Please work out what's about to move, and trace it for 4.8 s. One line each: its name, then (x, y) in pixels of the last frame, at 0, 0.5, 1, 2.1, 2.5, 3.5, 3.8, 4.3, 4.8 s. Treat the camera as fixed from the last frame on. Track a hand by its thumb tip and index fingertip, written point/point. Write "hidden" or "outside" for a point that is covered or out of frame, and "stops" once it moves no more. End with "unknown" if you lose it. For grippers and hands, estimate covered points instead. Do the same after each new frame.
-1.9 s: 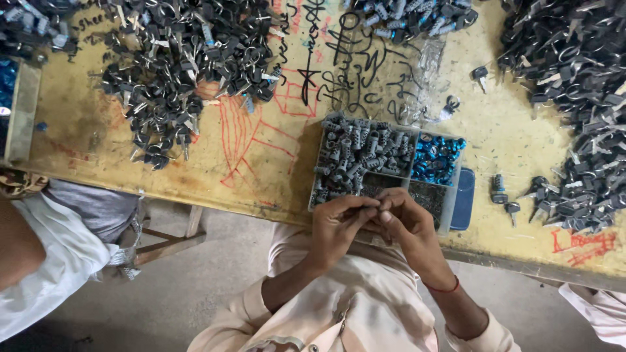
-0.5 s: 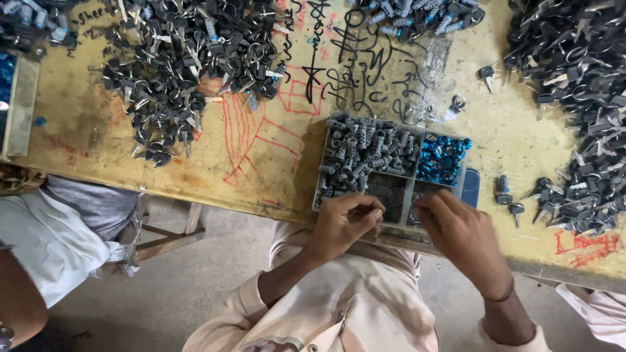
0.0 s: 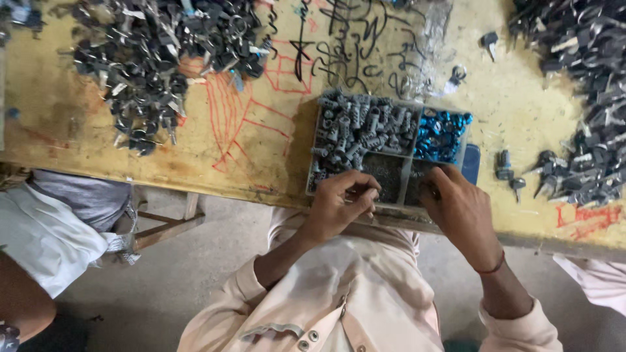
grey slotted lock cylinder: hidden hidden hidden (357, 165) (384, 211) (379, 215) (381, 213) (384, 203) (378, 205)
shiny blue lock cap: hidden hidden hidden hidden hidden hidden (442, 143) (392, 203) (382, 205)
small metal lock insert: hidden (380, 200) (380, 203) (368, 236) (371, 218) hidden hidden hidden hidden
left hand: (375, 194)/(377, 190) (374, 197)/(379, 194) (374, 200)/(378, 198) (363, 235)/(367, 232) (363, 213)/(370, 213) (373, 218)/(376, 210) (378, 218)/(379, 210) (373, 216)/(382, 205) (362, 220)/(373, 210)
right hand: (424, 193)/(430, 185) (382, 205)/(393, 199) (385, 206)/(391, 199) (358, 174)/(368, 163) (384, 221)/(383, 204) (432, 166)/(433, 161) (438, 148)/(444, 144) (400, 206)/(396, 194) (389, 210)/(390, 206)

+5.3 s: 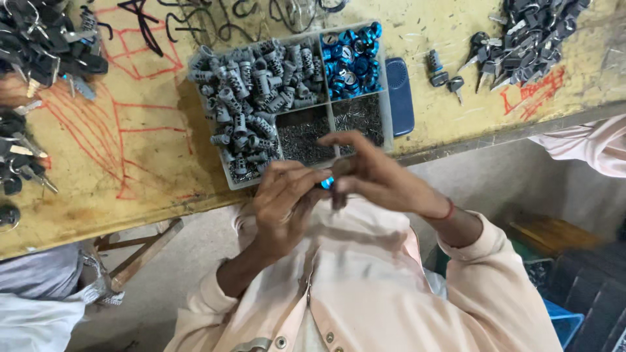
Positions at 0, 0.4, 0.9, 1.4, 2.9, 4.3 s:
black key pair on ring with lock cylinder: (442, 76) (446, 69) (338, 148) (339, 105) hidden hidden
grey slotted lock cylinder: (321, 182) (318, 165) hidden hidden hidden hidden
shiny blue lock cap: (328, 182) (325, 164) hidden hidden hidden hidden
left hand: (326, 191)/(325, 172) (316, 168)/(318, 149) (311, 177)/(311, 161) (304, 198)/(298, 200) (253, 173)/(252, 171) (259, 170)/(260, 163)
right hand: (337, 187)/(322, 143) (459, 86)/(484, 66) (348, 162)/(346, 147) (341, 154)/(331, 97) (316, 142)/(317, 130) (315, 132)/(318, 121)

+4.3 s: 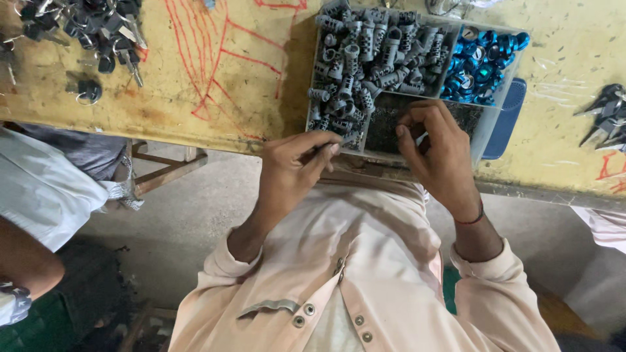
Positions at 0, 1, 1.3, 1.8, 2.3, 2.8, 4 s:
small metal lock insert: (337, 146) (393, 177) (390, 172) (391, 155) (396, 152) (400, 160) (374, 177)
left hand: (334, 145)/(337, 139) (387, 176)/(395, 167) (381, 173)/(382, 162) (389, 156)/(391, 151) (389, 152)/(396, 148) (387, 163)/(392, 159) (366, 178)/(374, 177)
right hand: (402, 129)/(412, 119) (402, 174)/(394, 176) (398, 173)/(403, 165) (445, 145)/(456, 138) (404, 161)/(411, 155) (404, 166)/(412, 157) (388, 161)/(376, 137)

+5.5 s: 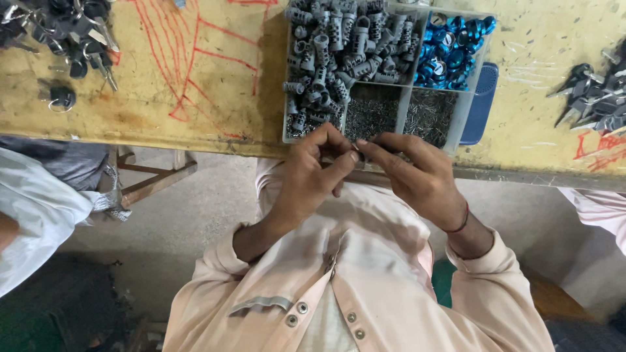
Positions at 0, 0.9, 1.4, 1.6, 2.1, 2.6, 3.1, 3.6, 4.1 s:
black key pair on ring: hidden hidden hidden hidden hidden hidden outside (411, 158) (435, 162)
grey slotted lock cylinder: (356, 150) (382, 162) (393, 152) (390, 156) (388, 169) (385, 167) (388, 182) (400, 169) (411, 158)
shiny blue lock cap: hidden (464, 83) (403, 154) (395, 155) (394, 171) (394, 170) (396, 185) (396, 157) (421, 160)
left hand: (356, 154)/(349, 155) (377, 169)/(378, 160) (378, 172)/(382, 162) (376, 172)/(379, 164) (382, 175)/(394, 158) (389, 175)/(395, 160) (388, 191)/(396, 174) (381, 158)/(398, 142) (390, 173)/(399, 148)
right hand: (387, 161)/(366, 145) (474, 79)/(487, 70) (412, 155)/(407, 143) (406, 158)/(405, 154) (391, 175)/(399, 154) (583, 96)/(590, 90) outside (416, 165)/(414, 133) (434, 186)/(427, 119)

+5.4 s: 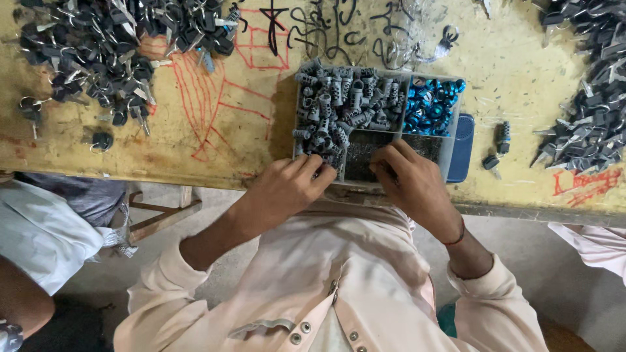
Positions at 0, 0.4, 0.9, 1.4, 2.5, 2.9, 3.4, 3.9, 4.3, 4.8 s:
small metal lock insert: hidden hidden hidden (319, 167) (367, 191) (368, 191) (370, 187) (369, 192) (358, 207) (354, 218)
left hand: (310, 185)/(320, 174) (305, 186)/(324, 169) (318, 175)/(319, 167) (317, 170)/(315, 165) (362, 191)/(367, 182) (361, 194)/(365, 188) (368, 190)/(369, 183) (359, 192)/(365, 187) (355, 209)/(359, 205) (348, 223)/(352, 219)
right hand: (376, 169)/(377, 162) (373, 168)/(374, 160) (376, 169)/(378, 161) (373, 166)/(376, 157) (372, 196)/(372, 190) (386, 189)/(390, 176) (417, 171)/(420, 163) (373, 198)/(380, 195) (370, 207)/(364, 206) (336, 157)/(340, 140)

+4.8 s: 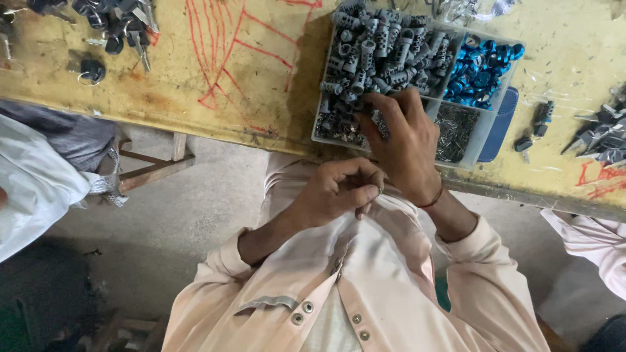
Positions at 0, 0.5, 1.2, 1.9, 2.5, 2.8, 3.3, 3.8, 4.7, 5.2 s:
black key pair on ring: (532, 136) (532, 136) (532, 136) (532, 136) (532, 136) (532, 136) (532, 136) (530, 143) (412, 149) (416, 140)
grey slotted lock cylinder: (547, 110) (547, 110) (547, 110) (547, 110) (547, 110) (547, 110) (547, 110) (547, 110) (400, 133) (425, 120)
grey slotted lock cylinder: (364, 110) (394, 163) (402, 170) (409, 187) (410, 175) (418, 163) (418, 164) (419, 165) (402, 165) hidden
shiny blue lock cap: (544, 119) (544, 119) (544, 119) (544, 119) (544, 119) (544, 119) (544, 119) (544, 119) (401, 139) (421, 126)
shiny blue lock cap: hidden hidden hidden (487, 73) (474, 130) (427, 167) (427, 166) (427, 166) (411, 166) hidden
small metal lock insert: (379, 189) (384, 159) hidden hidden hidden hidden hidden hidden hidden hidden
left hand: (372, 193)/(376, 189) (381, 167)/(378, 167) (396, 176)/(397, 163) (400, 192)/(408, 182) (398, 183)/(406, 173) (402, 181)/(410, 169) (398, 188)/(417, 162) (415, 168)/(432, 154) (399, 168)/(409, 151) (394, 166)/(400, 155)
right hand: (366, 119)/(377, 99) (402, 162)/(391, 146) (402, 177)/(405, 143) (486, 71)/(492, 70) (474, 143)/(476, 121) (433, 169)/(433, 162) (406, 178)/(417, 165) (519, 150)/(546, 146) (395, 184)/(431, 154) (407, 184)/(416, 159)

